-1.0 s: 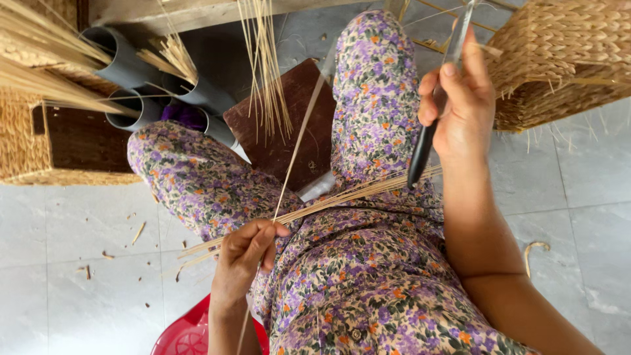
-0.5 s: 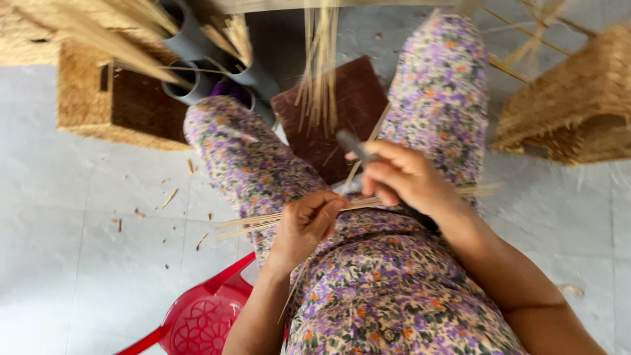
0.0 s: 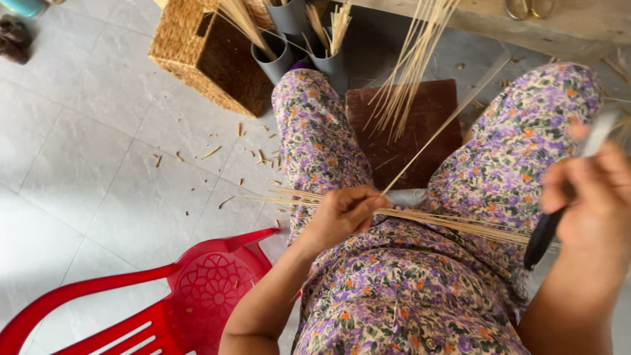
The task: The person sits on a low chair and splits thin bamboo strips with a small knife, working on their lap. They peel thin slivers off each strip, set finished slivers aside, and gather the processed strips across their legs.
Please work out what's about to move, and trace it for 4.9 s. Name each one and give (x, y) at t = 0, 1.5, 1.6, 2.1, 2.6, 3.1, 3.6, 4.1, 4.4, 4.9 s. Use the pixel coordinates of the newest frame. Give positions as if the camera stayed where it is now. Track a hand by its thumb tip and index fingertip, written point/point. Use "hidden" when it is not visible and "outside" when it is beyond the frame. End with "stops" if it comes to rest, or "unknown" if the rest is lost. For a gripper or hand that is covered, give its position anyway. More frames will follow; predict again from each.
small black-handled knife: (570, 189) (444, 212) (454, 206) (564, 187) (467, 197) (556, 214) (453, 199) (585, 192) (440, 213) (541, 190)
single thin bamboo strip: (419, 153) (445, 171) (462, 161) (427, 150) (437, 173) (423, 140) (444, 169) (394, 150) (430, 160) (398, 187)
left hand: (381, 203)/(390, 209) (408, 204)/(411, 203) (404, 205)/(408, 205) (377, 202)/(381, 204) (407, 198)/(409, 198) (380, 190)/(382, 190) (406, 198)/(410, 196) (363, 195)/(371, 190) (394, 195)/(404, 197) (357, 209)/(368, 217)
right hand: (571, 163)/(565, 140) (432, 200)/(418, 181) (445, 190)/(431, 176) (572, 156)/(567, 139) (459, 181)/(447, 166) (555, 157)/(557, 135) (447, 184)/(433, 171) (593, 161)/(590, 138) (434, 203)/(419, 173) (557, 159)/(554, 138)

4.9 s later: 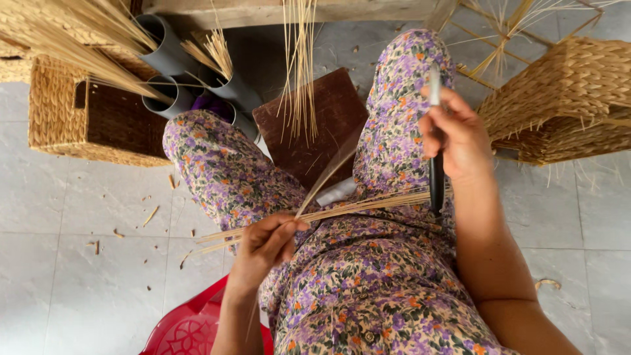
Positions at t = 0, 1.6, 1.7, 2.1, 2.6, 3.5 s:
small black-handled knife: (436, 141) (365, 83) (363, 80) (362, 80) (366, 79) (454, 150)
right hand: (436, 110)/(427, 93) (362, 69)/(350, 67) (360, 67)/(348, 66) (361, 66)/(348, 67) (365, 67)/(353, 66) (488, 82)/(477, 109)

